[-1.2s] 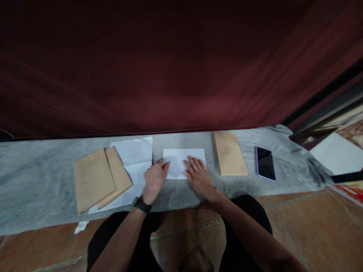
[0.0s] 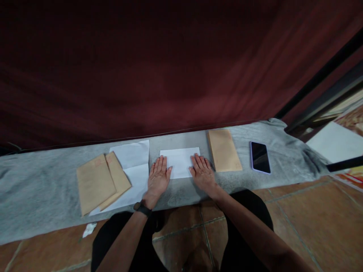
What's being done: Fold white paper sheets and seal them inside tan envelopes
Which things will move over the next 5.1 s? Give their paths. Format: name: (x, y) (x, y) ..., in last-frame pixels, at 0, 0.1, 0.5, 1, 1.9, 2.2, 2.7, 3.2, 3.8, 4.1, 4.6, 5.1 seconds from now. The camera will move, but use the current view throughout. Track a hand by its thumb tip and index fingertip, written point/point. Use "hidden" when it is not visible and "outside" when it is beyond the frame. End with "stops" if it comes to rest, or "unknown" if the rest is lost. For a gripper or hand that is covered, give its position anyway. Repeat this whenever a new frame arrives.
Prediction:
folded white paper sheet: (180, 163) (181, 163) (179, 163) (181, 162) (181, 164) (181, 164) (181, 164) (181, 163) (180, 162) (181, 161) (172, 164) (176, 168)
left hand: (170, 169)/(166, 158) (169, 169)/(165, 158) (190, 168)/(188, 157) (171, 172)/(168, 161) (176, 174)/(167, 162) (177, 179)/(174, 168) (192, 191)/(192, 176) (177, 185)/(172, 174) (189, 180)/(194, 173) (188, 178)/(193, 174) (169, 179)/(170, 176) unknown
right hand: (191, 169)/(192, 157) (193, 169)/(194, 157) (194, 169)/(195, 158) (197, 169)/(197, 158) (197, 190)/(200, 174) (200, 187)/(201, 173) (196, 191)/(196, 176) (200, 185)/(198, 175) (203, 177)/(198, 171) (203, 178)/(198, 171) (204, 175)/(206, 159) (205, 171)/(207, 158)

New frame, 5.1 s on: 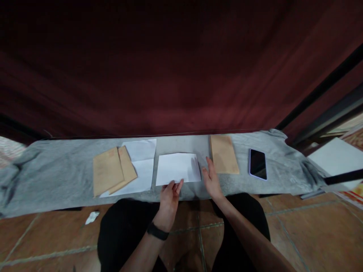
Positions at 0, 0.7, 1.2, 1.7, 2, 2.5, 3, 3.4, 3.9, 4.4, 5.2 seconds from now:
folded white paper sheet: (178, 164) (180, 169) (180, 171) (180, 171) (180, 171) (179, 171) (179, 171) (179, 171) (172, 152) (182, 171) (183, 171)
right hand: (203, 169)/(206, 158) (186, 174)/(183, 165) (189, 173)/(190, 163) (192, 172)/(193, 161) (182, 170)/(181, 162) (187, 167)/(189, 157) (187, 167)/(189, 157) (187, 167)/(189, 157) (193, 163)/(194, 152) (199, 181)/(185, 177) (195, 181)/(193, 183)

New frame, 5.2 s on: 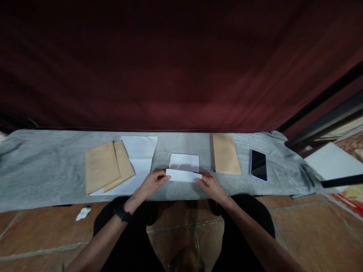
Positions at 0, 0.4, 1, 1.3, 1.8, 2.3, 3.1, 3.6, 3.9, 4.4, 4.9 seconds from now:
left hand: (170, 177)/(168, 182) (170, 166)/(167, 173) (172, 161)/(169, 165) (172, 160)/(169, 164) (173, 161)/(169, 163) (172, 161)/(169, 161) (179, 176)/(177, 163) (176, 174)/(174, 162) (177, 174)/(176, 162) (182, 186)/(182, 170) (184, 189)/(184, 172)
right hand: (196, 180)/(194, 182) (197, 167)/(196, 170) (196, 164)/(199, 166) (197, 163)/(201, 162) (180, 176)/(179, 163) (180, 178)/(179, 165) (191, 173)/(191, 162) (191, 175)/(190, 164) (180, 185)/(180, 172) (182, 186)/(182, 172) (190, 187)/(192, 171)

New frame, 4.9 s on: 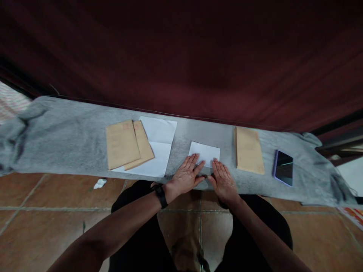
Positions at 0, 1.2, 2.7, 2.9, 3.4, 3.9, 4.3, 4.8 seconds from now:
folded white paper sheet: (204, 155) (206, 153) (205, 151) (206, 143) (209, 144) (200, 150) stops
left hand: (204, 178)/(204, 162) (200, 155)/(200, 143) (198, 146)/(196, 146) (201, 142)/(200, 144) (202, 147)/(194, 136) (194, 148)/(190, 131) (197, 150)/(200, 139) (208, 167)/(211, 156)
right hand: (209, 178)/(213, 162) (204, 162)/(203, 152) (208, 163)/(210, 150) (210, 159)/(207, 147) (221, 148)/(219, 147) (215, 157)/(215, 159) (215, 158)/(216, 158) (208, 159)/(205, 150)

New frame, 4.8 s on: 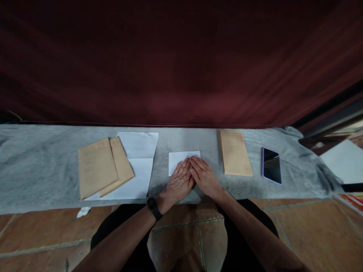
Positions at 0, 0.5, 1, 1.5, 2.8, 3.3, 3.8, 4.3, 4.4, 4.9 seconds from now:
left hand: (193, 178)/(196, 165) (179, 173)/(179, 159) (190, 174)/(195, 163) (198, 167)/(204, 162) (190, 190)/(190, 173) (184, 192)/(180, 172) (191, 186)/(192, 171) (201, 193)/(197, 173) (201, 193)/(197, 173) (195, 183)/(197, 171)
right hand: (192, 171)/(189, 160) (192, 175)/(191, 161) (186, 187)/(187, 172) (184, 191)/(185, 175) (197, 185)/(195, 171) (202, 184)/(202, 170) (195, 183)/(190, 170) (192, 168)/(190, 157) (192, 165)/(189, 155) (197, 172)/(192, 164)

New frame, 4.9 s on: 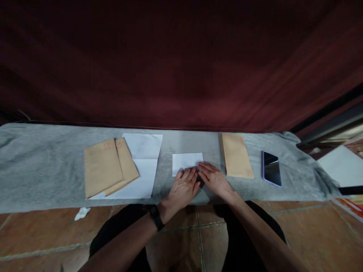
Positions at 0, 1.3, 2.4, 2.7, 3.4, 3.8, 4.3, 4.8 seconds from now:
left hand: (199, 184)/(200, 172) (197, 175)/(199, 163) (193, 180)/(189, 165) (185, 175)/(181, 162) (203, 174)/(204, 164) (198, 173)/(196, 161) (184, 174)/(178, 161) (203, 172)/(204, 163)
right hand: (200, 173)/(195, 166) (203, 177)/(203, 164) (200, 183)/(198, 169) (201, 181)/(197, 169) (206, 166)/(199, 161) (203, 168)/(199, 161) (200, 172)/(199, 159) (201, 173)/(200, 156)

